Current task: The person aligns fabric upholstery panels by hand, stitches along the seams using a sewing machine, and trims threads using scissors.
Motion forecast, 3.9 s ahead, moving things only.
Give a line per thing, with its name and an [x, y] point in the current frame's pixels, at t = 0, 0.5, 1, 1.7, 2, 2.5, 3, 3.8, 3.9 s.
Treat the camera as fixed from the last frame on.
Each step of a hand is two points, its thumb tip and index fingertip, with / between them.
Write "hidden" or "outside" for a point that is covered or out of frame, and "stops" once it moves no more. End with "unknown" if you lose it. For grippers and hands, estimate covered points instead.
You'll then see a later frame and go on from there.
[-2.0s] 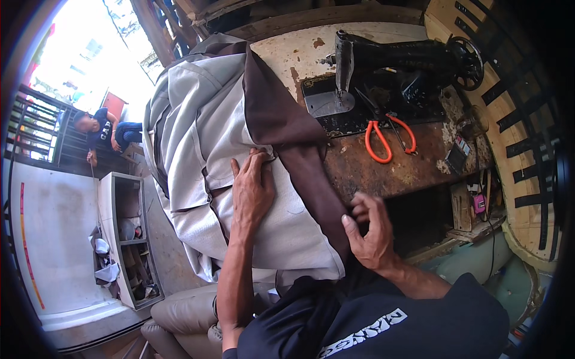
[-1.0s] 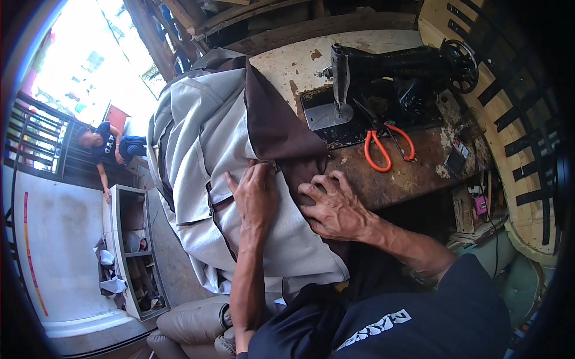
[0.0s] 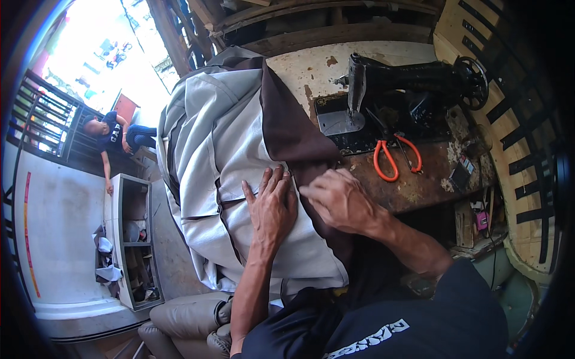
grey and brown upholstery cover: [244, 174] [236, 179] [244, 156] [245, 149] [245, 154] [247, 152] [281, 164] [272, 146] [271, 147]
left hand: [288, 193]/[285, 175] [181, 229]/[171, 223] [179, 179]/[176, 180] [307, 277]/[294, 262] [314, 267]/[310, 260] [256, 284]/[249, 278] outside [334, 115]/[338, 104] [332, 113]/[335, 102]
right hand: [309, 206]/[302, 197] [296, 189]/[288, 172] [299, 177]/[294, 158] [309, 135]/[307, 121] [308, 135]/[306, 122] [306, 134]/[303, 122] [338, 154]/[333, 139] [349, 156]/[343, 138] [347, 154]/[341, 136]

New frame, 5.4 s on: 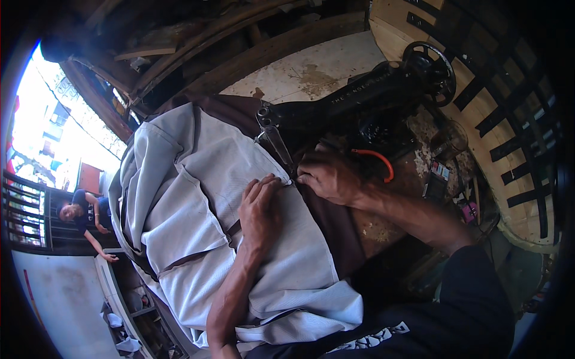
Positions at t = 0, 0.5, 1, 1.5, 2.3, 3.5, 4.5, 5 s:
grey and brown upholstery cover: [226, 215] [226, 215] [228, 218] [228, 219] [231, 213] [238, 210] [234, 215] [230, 217]
left hand: [271, 194]/[278, 184] [263, 202]/[271, 193] [278, 205]/[287, 193] [284, 208]/[290, 190] [297, 198]/[299, 176] [299, 193]/[304, 173] [296, 192]/[299, 173] [291, 190]/[294, 173]
right hand: [300, 179]/[302, 174] [296, 180]/[299, 171] [293, 174]/[300, 170] [319, 160]/[321, 150] [325, 195]/[319, 174] [308, 131]/[308, 118] [312, 195]/[314, 192] [414, 49]/[422, 48]

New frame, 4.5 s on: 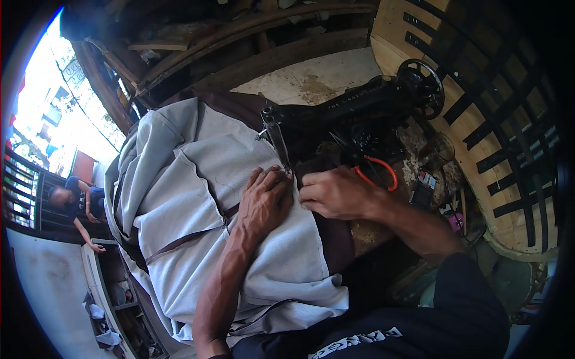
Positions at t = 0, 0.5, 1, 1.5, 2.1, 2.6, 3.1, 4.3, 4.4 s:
grey and brown upholstery cover: [226, 211] [222, 214] [225, 210] [233, 222] [233, 227] [236, 225] [235, 228] [242, 229] [235, 229]
left hand: [287, 194]/[291, 176] [282, 191]/[287, 175] [287, 193]/[293, 177] [226, 247]/[222, 230] [172, 304]/[153, 300] [165, 307]/[147, 301] [308, 242]/[302, 206] unknown
right hand: [302, 195]/[304, 193] [408, 66]/[416, 65] [422, 56]/[421, 72] [347, 291]/[358, 278] [353, 283]/[345, 271] [361, 269]/[362, 258] [359, 268]/[354, 254] [324, 248]/[332, 239] [316, 239]/[326, 234]

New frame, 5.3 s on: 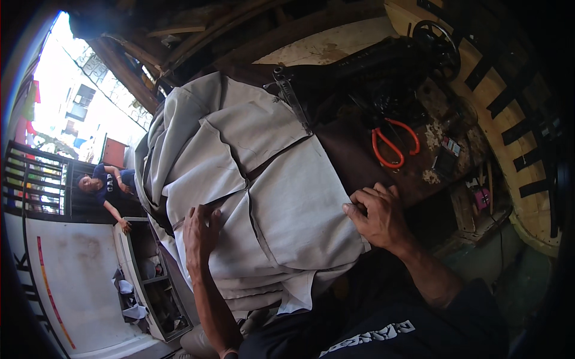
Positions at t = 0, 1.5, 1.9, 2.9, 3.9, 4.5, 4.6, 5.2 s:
left hand: [214, 213]/[207, 212] [356, 340]/[359, 326] [329, 329]/[331, 316] [265, 282]/[286, 283] [344, 218]/[332, 179] [349, 216]/[335, 177] unknown
right hand: [346, 209]/[355, 207] [365, 258]/[357, 259] [372, 253]/[359, 253] [361, 260]/[381, 270] [331, 190]/[329, 164] [311, 103]/[311, 97] [311, 108]/[311, 102] [305, 105]/[298, 90]

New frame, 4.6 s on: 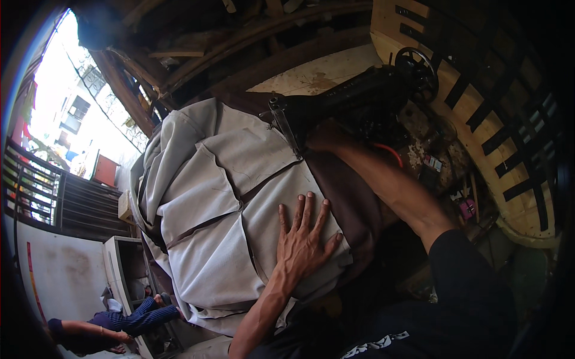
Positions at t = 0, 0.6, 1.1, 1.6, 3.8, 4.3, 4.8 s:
grey and brown upholstery cover: [248, 206] [247, 206] [249, 208] [244, 211] [243, 199] [240, 193] [240, 198]
black sewing machine handwheel: [417, 74] [417, 74] [417, 74] [417, 74] [404, 61] [404, 66] [399, 66]
right hand: [299, 135]/[299, 129] [294, 132]/[287, 118] [294, 133]/[288, 115] [286, 141]/[282, 122] [371, 35]/[386, 41] [423, 59]/[417, 55] [304, 123]/[300, 129]

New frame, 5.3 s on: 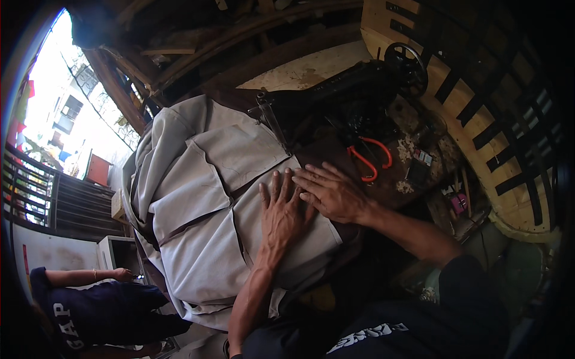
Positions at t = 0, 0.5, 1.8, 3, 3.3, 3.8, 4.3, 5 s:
left hand: [308, 202]/[297, 174] [296, 194]/[285, 167] [324, 222]/[309, 191] [333, 239]/[327, 205] stops
right hand: [303, 194]/[297, 171] [306, 204]/[300, 177] [352, 240]/[364, 214] [296, 138]/[295, 121] [278, 124]/[266, 109] [290, 95]/[266, 103] [291, 88]/[267, 91] [294, 88]/[271, 89]

